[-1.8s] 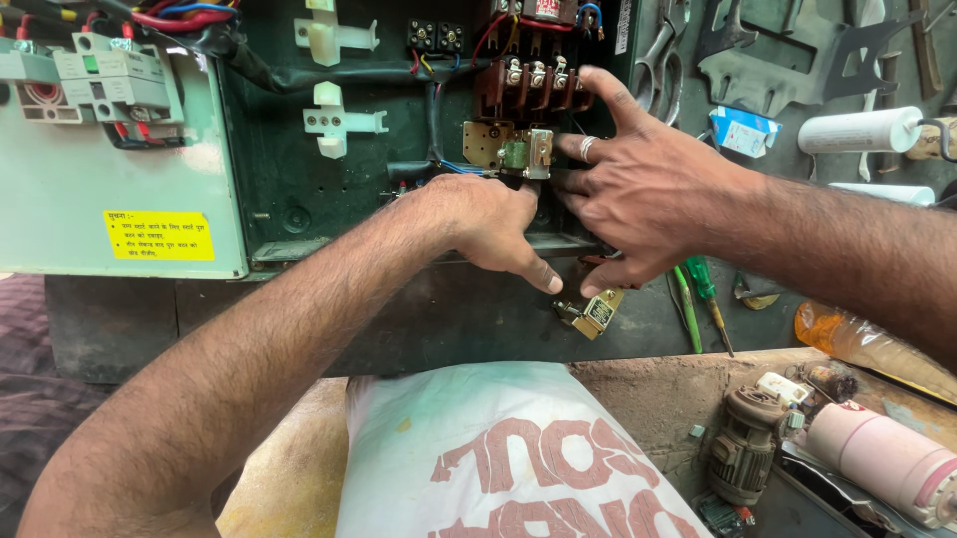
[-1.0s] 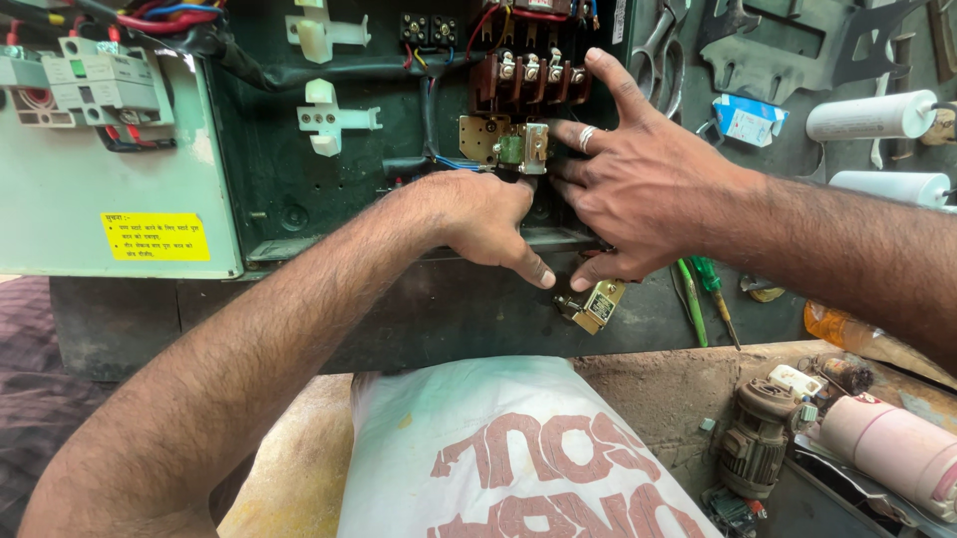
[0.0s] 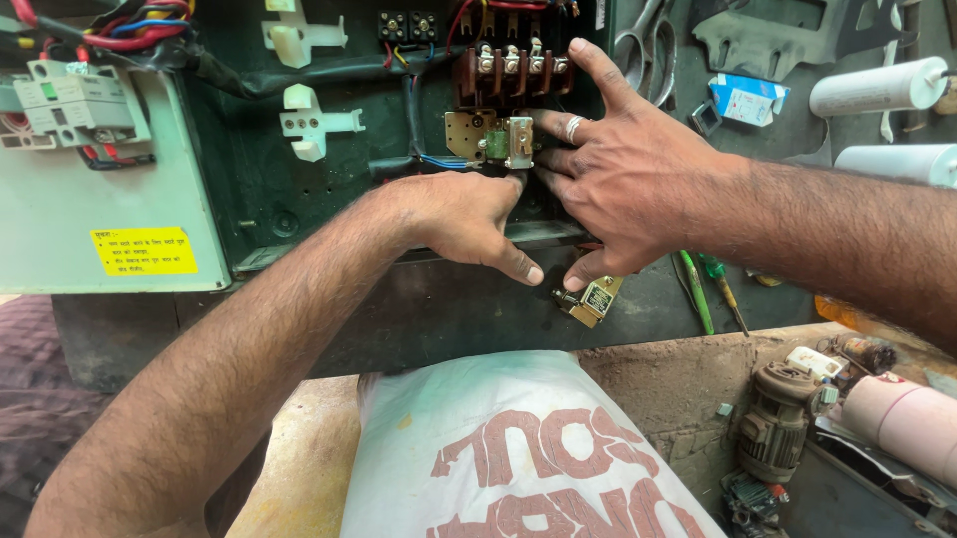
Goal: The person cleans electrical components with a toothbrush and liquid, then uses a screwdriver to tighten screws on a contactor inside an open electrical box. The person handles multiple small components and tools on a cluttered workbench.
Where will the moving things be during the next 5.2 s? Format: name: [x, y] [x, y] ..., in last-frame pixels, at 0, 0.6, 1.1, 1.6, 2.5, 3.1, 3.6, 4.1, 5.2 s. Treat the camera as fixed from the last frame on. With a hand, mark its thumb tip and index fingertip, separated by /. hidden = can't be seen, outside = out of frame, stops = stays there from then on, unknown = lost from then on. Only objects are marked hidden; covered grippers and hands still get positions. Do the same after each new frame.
left hand: [530, 282]/[489, 221] [529, 287]/[490, 215] [520, 293]/[487, 212] [523, 287]/[485, 205] [527, 288]/[483, 207] [528, 285]/[484, 212] [527, 284]/[481, 214] [533, 284]/[482, 218] [536, 126]/[556, 77]
right hand: [578, 281]/[555, 160] [576, 280]/[551, 155] [578, 280]/[557, 161] [576, 283]/[550, 159] [580, 283]/[557, 166] [577, 277]/[576, 175] [563, 271]/[569, 171] [564, 270]/[580, 182] [564, 275]/[625, 214]

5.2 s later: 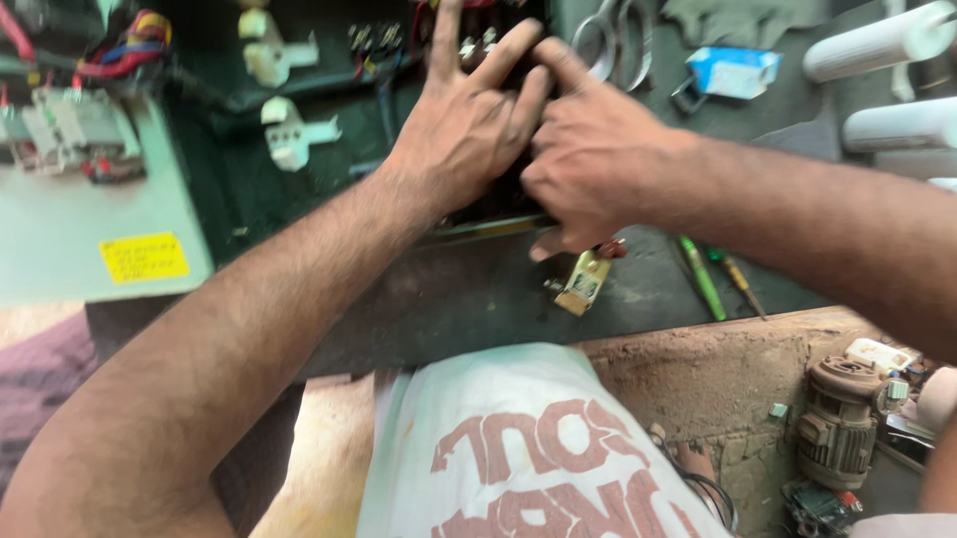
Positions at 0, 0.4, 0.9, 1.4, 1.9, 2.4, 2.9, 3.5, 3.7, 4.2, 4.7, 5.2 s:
green-handled screwdriver: [728, 265] [728, 265] [728, 265] [728, 265] [728, 265] [728, 265] [826, 212] [636, 189] [612, 168] [610, 155] [614, 151] [616, 138]
left hand: [512, 112]/[528, 61] [514, 106]/[535, 46] [491, 126]/[522, 40] [508, 128]/[517, 55] [478, 132]/[526, 30] [476, 141]/[530, 31] [479, 142]/[521, 31] [476, 119]/[531, 26] [477, 114]/[534, 22] [478, 109]/[535, 25] [478, 114]/[533, 27] [478, 124]/[532, 29]
right hand: [547, 257]/[604, 191] [559, 261]/[597, 187] [572, 261]/[588, 182] [554, 254]/[546, 175] [771, 27]/[617, 50] [711, 208]/[731, 168] [805, 212]/[822, 203] [618, 188]/[703, 152] [601, 170]/[668, 135] [597, 169]/[682, 137] [594, 162]/[679, 130] [584, 151]/[663, 104]

